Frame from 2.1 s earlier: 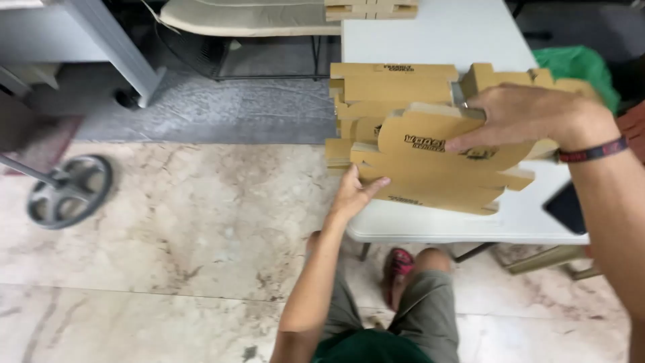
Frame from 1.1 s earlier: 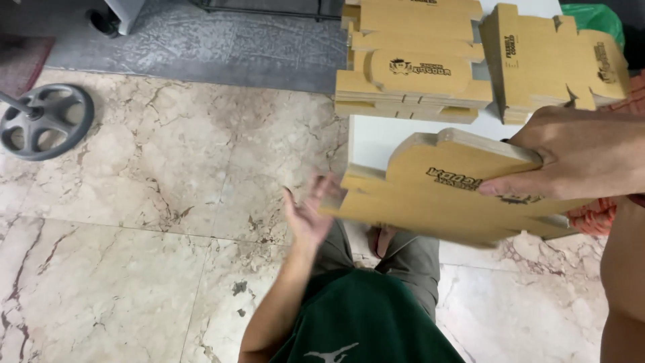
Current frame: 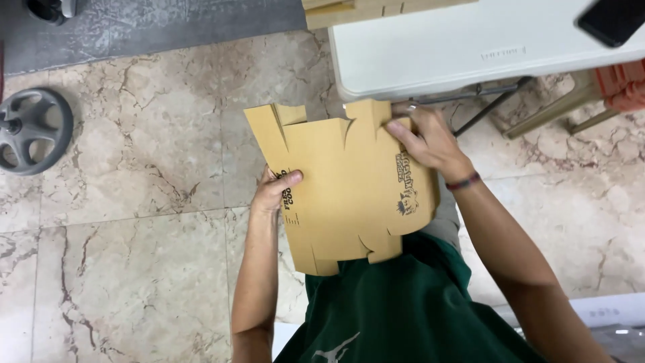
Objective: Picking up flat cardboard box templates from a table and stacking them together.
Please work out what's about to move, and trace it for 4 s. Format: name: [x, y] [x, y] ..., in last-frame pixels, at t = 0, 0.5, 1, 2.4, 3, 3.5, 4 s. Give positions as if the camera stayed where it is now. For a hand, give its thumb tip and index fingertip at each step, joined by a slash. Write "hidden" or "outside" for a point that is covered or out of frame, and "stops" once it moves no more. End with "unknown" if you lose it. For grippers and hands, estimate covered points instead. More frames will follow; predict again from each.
stack of flat cardboard box templates: [345, 187] [339, 196] [338, 197] [353, 201] [355, 199] [350, 197] [347, 197]
left hand: [300, 173]/[295, 149] [293, 193]/[292, 174] [337, 123]/[344, 120] [282, 146]/[292, 179] [273, 148]/[287, 181] stops
right hand: [388, 120]/[383, 114] [362, 150]/[392, 153] [337, 168]/[379, 173] [402, 213]/[390, 201] [399, 191]/[378, 154] [390, 202]/[377, 179] [391, 201]/[377, 179]

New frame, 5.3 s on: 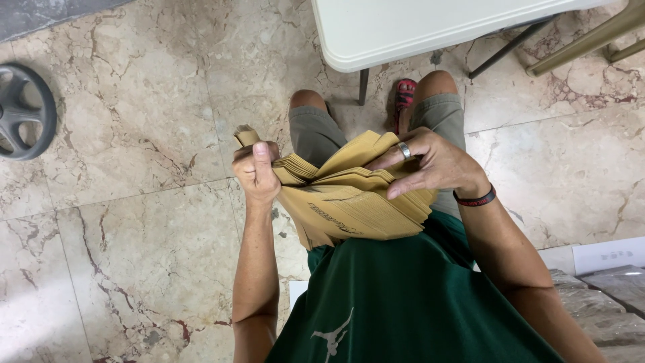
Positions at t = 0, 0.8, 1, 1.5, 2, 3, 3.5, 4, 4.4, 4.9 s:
right hand: [387, 197]/[370, 169] [381, 210]/[364, 175] [381, 208]/[363, 176] [381, 197]/[363, 168] [384, 209]/[360, 165] [374, 169]/[352, 158] [370, 209]/[355, 164] [372, 204]/[354, 163] [373, 202]/[355, 163] [369, 172]/[348, 165]

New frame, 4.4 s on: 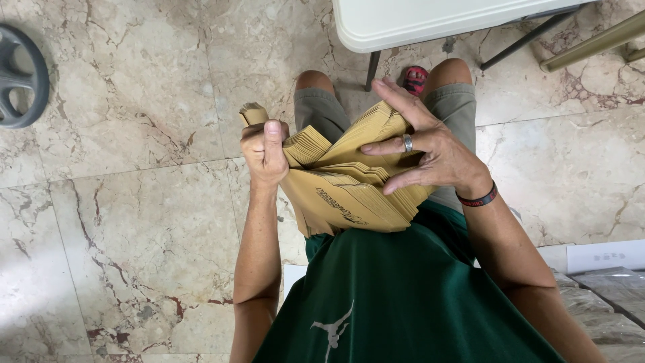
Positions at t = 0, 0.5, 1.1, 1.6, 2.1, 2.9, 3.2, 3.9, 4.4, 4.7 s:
right hand: [381, 193]/[366, 151] [378, 161]/[357, 152] [373, 199]/[362, 155] [375, 193]/[363, 155] [374, 209]/[353, 161] [371, 202]/[356, 163] [370, 194]/[356, 164] [366, 188]/[347, 165] [357, 206]/[348, 163] [360, 201]/[349, 162]

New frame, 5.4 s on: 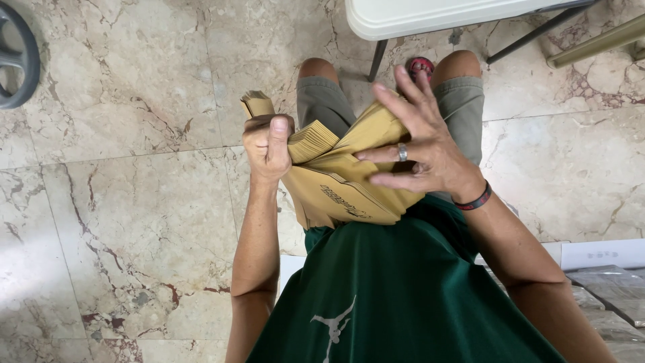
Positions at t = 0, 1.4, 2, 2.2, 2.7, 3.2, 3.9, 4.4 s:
stack of flat cardboard box templates: [341, 166] [336, 173] [343, 188] stops
left hand: [281, 119]/[270, 151] [285, 137]/[274, 163] [294, 168]/[284, 186] [295, 175]/[283, 189] [296, 175]/[282, 191] [297, 174]/[282, 191] [297, 169]/[282, 188] [296, 166]/[281, 186]
right hand: [367, 176]/[359, 155] [369, 204]/[353, 169] [376, 223]/[361, 190] [377, 225]/[362, 194] [380, 228]/[364, 195] [380, 223]/[364, 195] [379, 222]/[365, 194] [375, 229]/[364, 192]

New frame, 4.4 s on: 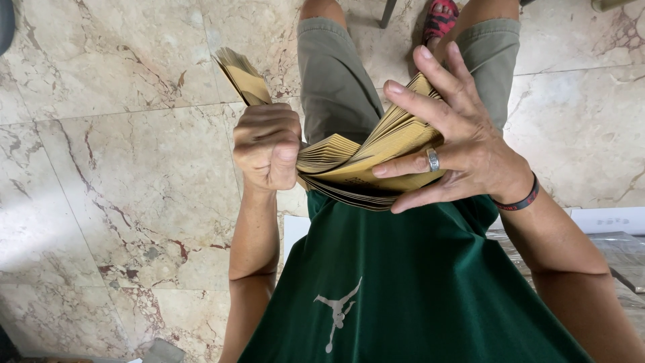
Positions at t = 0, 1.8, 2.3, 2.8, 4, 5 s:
stack of flat cardboard box templates: [350, 163] [371, 88] [388, 49] [387, 60] [431, 148] hidden
left hand: [293, 138]/[277, 159] [382, 31]/[359, 33] [388, 30]/[359, 25] [374, 27]/[384, 2] [302, 147]/[303, 89] unknown

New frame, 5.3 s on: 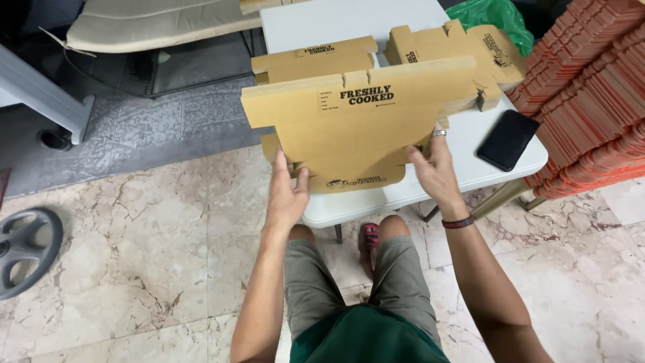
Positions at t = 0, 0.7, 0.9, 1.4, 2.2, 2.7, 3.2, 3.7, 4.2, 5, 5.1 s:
stack of flat cardboard box templates: [355, 126] [327, 35] [320, 59] [319, 82] stops
bundle of flat cardboard box templates: [456, 50] [456, 50] [456, 50] [456, 50] [456, 50] [456, 50] [456, 50] [457, 65] [454, 66] [567, 59] [513, 123]
left hand: [309, 172]/[282, 141] [263, 46]/[263, 32] [267, 72]/[269, 63] [270, 116]/[263, 87] [265, 113]/[267, 101] [411, 191]/[428, 198] [456, 208]/[455, 206] [450, 124]/[435, 106] [444, 127]/[438, 108] [457, 107]/[443, 82] [457, 144]/[454, 138]
right hand: [405, 146]/[420, 113] [385, 4]/[390, 1] [371, 38]/[375, 35] [386, 83]/[375, 64] [386, 94]/[393, 84] [426, 178]/[424, 166] [503, 89]/[498, 90] [504, 71]/[529, 53] [506, 69]/[533, 51] outside [622, 140]/[615, 138]

